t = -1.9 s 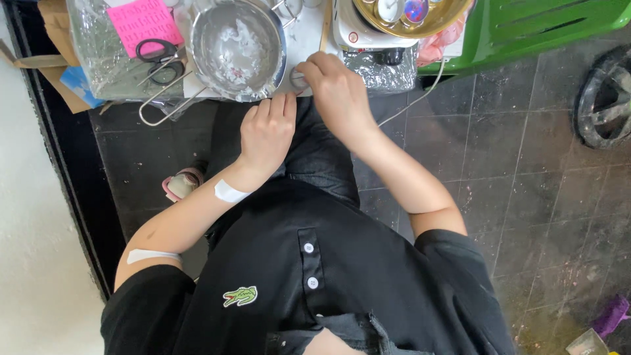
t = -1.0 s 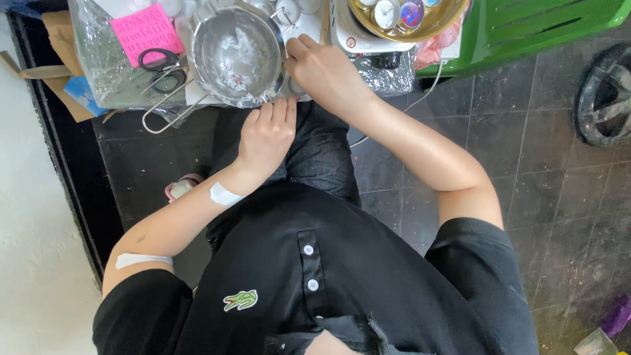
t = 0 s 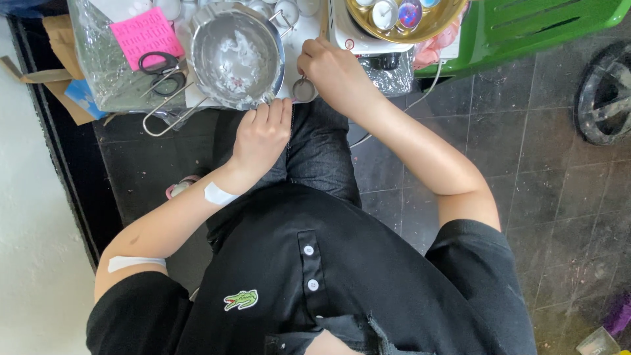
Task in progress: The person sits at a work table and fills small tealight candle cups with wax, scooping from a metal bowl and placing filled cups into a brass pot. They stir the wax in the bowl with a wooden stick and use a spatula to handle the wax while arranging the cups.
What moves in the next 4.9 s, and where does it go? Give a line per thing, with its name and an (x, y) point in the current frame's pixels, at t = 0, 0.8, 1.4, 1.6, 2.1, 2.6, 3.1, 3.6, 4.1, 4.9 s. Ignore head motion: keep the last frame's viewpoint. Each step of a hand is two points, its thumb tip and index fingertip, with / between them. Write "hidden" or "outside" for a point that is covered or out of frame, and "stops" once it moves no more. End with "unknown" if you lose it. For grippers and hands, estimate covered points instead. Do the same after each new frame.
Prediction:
small metal tealight cup: (304, 91) (295, 84) (302, 87) (303, 89) (295, 82) (293, 80) (303, 82) stops
metal tweezers: hidden hidden hidden hidden hidden (298, 95) (306, 96) (314, 97) (346, 93) (389, 87)
right hand: (313, 73)/(308, 71) (302, 77)/(297, 72) (313, 73)/(306, 69) (314, 73)/(306, 69) (315, 80)/(308, 76) (305, 101)/(303, 89) (309, 101)/(304, 89) (310, 99)/(314, 88) (366, 104)/(365, 106) (375, 73)/(396, 75)

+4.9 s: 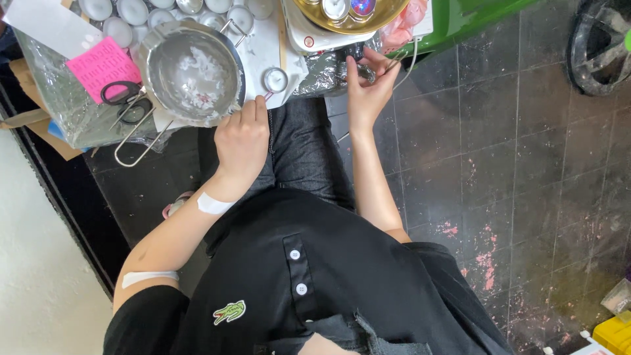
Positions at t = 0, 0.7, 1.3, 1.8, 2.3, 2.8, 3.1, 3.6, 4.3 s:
wooden craft stick: (282, 36) (282, 36) (282, 36) (282, 36) (282, 36) (282, 36) (282, 36) (272, 40) (272, 97)
metal tweezers: (366, 71) (304, 88) (297, 84) (295, 92) (326, 101) (276, 58) (279, 69) stops
right hand: (349, 58)/(371, 57) (320, 95)/(320, 97) (295, 85)/(306, 83) (293, 94)/(306, 96) (316, 97)/(322, 93) (291, 80)/(289, 65) (294, 80)/(291, 61) (289, 66)/(293, 65) (308, 106)/(308, 98)

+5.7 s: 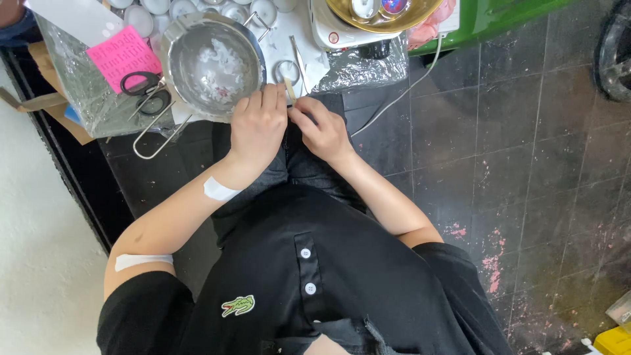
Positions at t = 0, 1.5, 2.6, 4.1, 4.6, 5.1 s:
small metal tealight cup: (286, 72) (286, 72) (286, 72) (209, 43) (215, 65) (226, 63)
wooden craft stick: (293, 97) (315, 89) (324, 72) (313, 66) (246, 72) (268, 68)
thin pink spatula tool: hidden hidden hidden (202, 75) (215, 91) (217, 89)
left hand: (274, 107)/(275, 86) (274, 105)/(279, 84) (274, 101)/(281, 81) (184, 87)/(184, 80) (192, 106)/(196, 90) (197, 102)/(200, 91)
right hand: (302, 116)/(291, 106) (328, 97)/(324, 95) (349, 70)/(336, 68) (349, 74)/(342, 62) (272, 65)/(266, 66) (295, 59)/(284, 54)

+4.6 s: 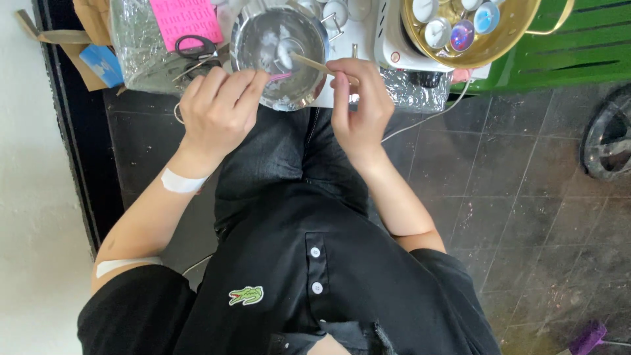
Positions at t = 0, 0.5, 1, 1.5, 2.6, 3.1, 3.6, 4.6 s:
wooden craft stick: (324, 68) (334, 70) (342, 68) (331, 70) (347, 71) (335, 76) (333, 75) (331, 72)
right hand: (343, 68)/(337, 67) (357, 68)/(347, 61) (366, 73)/(355, 66) (361, 69)/(346, 65) (372, 78)/(360, 69) (356, 84)/(350, 74) (351, 81)/(344, 73) (355, 77)/(346, 70)

